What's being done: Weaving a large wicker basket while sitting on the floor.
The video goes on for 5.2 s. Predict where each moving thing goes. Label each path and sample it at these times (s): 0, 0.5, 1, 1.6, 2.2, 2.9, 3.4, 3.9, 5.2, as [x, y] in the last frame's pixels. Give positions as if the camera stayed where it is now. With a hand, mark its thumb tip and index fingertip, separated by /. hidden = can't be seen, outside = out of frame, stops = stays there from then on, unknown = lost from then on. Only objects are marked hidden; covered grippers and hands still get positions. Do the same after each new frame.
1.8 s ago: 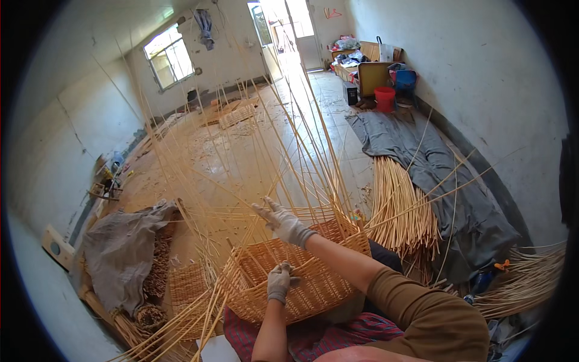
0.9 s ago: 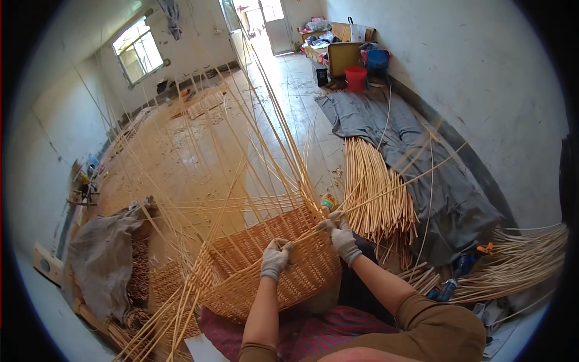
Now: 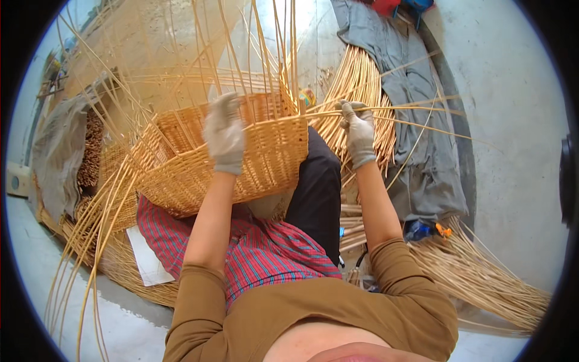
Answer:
large wicker basket: [222, 154] [219, 153] [224, 147] [221, 150] [220, 158] [217, 155] [221, 155] [222, 162] [211, 163]
left hand: [249, 96]/[238, 90] [282, 115]/[274, 111] [298, 134]/[300, 100] [288, 72]/[276, 69] [237, 223]/[234, 213] [166, 193]/[160, 188] [171, 198]/[159, 195] [172, 206]/[149, 206] [137, 230]/[141, 218]
right hand: [343, 102]/[346, 102] [342, 67]/[347, 58] [293, 142]/[295, 125] [284, 112]/[302, 105] [266, 86]/[292, 64] [281, 142]/[304, 127] [297, 144]/[318, 132] outside [213, 135]/[217, 134]

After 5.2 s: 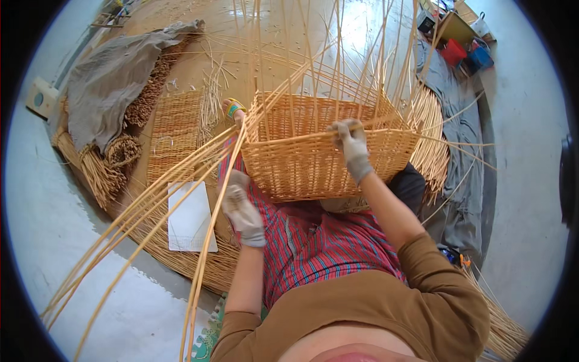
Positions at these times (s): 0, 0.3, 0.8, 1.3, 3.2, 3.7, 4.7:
left hand: [231, 187]/[235, 175] [280, 138]/[281, 137] [277, 137]/[278, 141] [273, 143]/[270, 133] [364, 109]/[355, 107] [370, 128]/[364, 138] [195, 143]/[196, 124]
right hand: [338, 124]/[341, 124] [331, 119]/[336, 119] [281, 130]/[292, 96] [373, 122]/[364, 128] [419, 134]/[417, 134] [423, 113]/[415, 110] [212, 243]/[198, 235]

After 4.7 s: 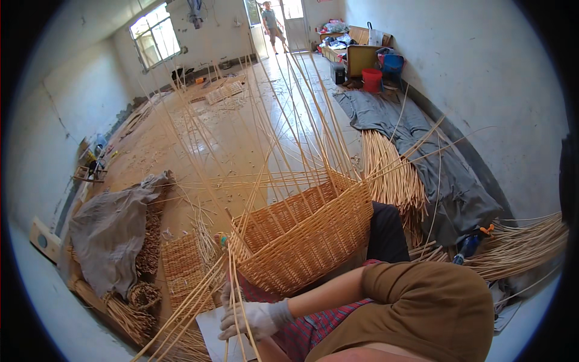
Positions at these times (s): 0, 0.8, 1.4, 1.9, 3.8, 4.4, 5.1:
large wicker basket: [303, 233] [290, 232] [305, 236] [285, 238] [312, 234] [302, 237] [308, 231]
left hand: [202, 271]/[197, 257] [165, 161]/[168, 150] [248, 278]/[243, 265] [190, 270]/[185, 257] [242, 258]/[229, 253] [277, 239]/[273, 232] [287, 236]/[278, 230]
right hand: [240, 337]/[226, 333] [233, 304]/[238, 296] [263, 341]/[258, 328] [289, 211]/[290, 230] [255, 254]/[252, 252] [315, 211]/[317, 202] [321, 213]/[320, 209]

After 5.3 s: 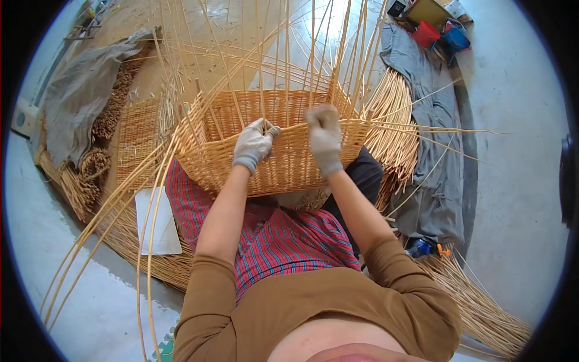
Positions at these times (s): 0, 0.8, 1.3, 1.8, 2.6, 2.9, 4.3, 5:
large wicker basket: [270, 140] [277, 139] [298, 141] [274, 128] [274, 133] [272, 138] [267, 147] [274, 141]
left hand: [277, 125]/[274, 134] [311, 116]/[309, 121] [346, 140]/[361, 116] [343, 119]/[343, 103] [277, 151]/[280, 136] [190, 172]/[180, 157] [190, 165]/[180, 160] [217, 127]/[216, 135]
right hand: [305, 115]/[312, 108] [329, 82]/[340, 60] [396, 90]/[396, 83] [345, 125]/[347, 101] [351, 104]/[359, 101] [258, 130]/[258, 115] [249, 127]/[239, 135] [231, 82]/[227, 68]

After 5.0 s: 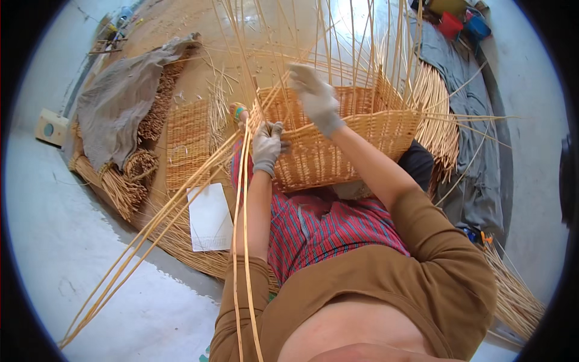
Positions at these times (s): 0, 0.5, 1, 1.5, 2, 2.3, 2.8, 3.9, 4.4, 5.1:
large wicker basket: [335, 134] [330, 133] [334, 130] [325, 136] [341, 136] [334, 138] [332, 133] [319, 134] [319, 129] [325, 128]
left hand: [279, 122]/[278, 130] [285, 117]/[270, 128] [323, 118]/[323, 126] [353, 119]/[351, 119] [359, 103]/[353, 92] [379, 104]/[373, 108] [286, 155]/[279, 149] [192, 142]/[196, 128] [261, 135]/[248, 120] [267, 132]/[253, 120]
right hand: [297, 79]/[293, 65] [341, 115]/[335, 110] [341, 81]/[346, 63] [396, 115]/[392, 112] [429, 121]/[429, 119] [398, 72]/[392, 58] [395, 117]/[403, 97] [301, 149]/[302, 155] [314, 116]/[313, 113] [248, 68]/[254, 34]

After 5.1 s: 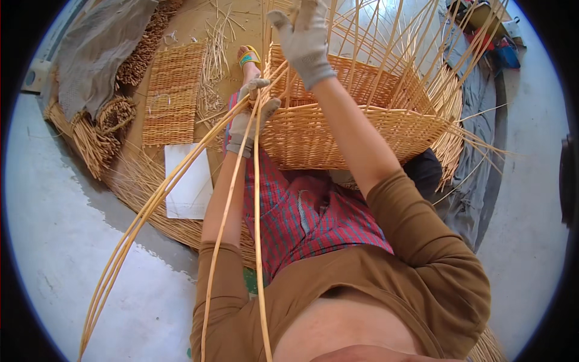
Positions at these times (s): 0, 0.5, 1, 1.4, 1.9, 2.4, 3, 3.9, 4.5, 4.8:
large wicker basket: [348, 113] [352, 116] [357, 117] [359, 121] [354, 121] [362, 123] [354, 111] [358, 111] [352, 120] [361, 118]
left hand: [277, 100]/[262, 81] [269, 97]/[253, 83] [318, 94]/[315, 105] [340, 84]/[333, 81] [380, 109]/[390, 97] [413, 127]/[432, 113] [254, 121]/[240, 112] [257, 120]/[249, 98] [295, 99]/[283, 95] [301, 88]/[287, 93]
right hand: [279, 15]/outside [372, 107]/[362, 105] [346, 50]/[350, 27] [402, 123]/[399, 115] [421, 115]/[431, 106] [452, 120]/[452, 112] [316, 108]/[314, 80] [321, 48]/[297, 50] [357, 106]/[367, 103] [323, 40]/[328, 14]

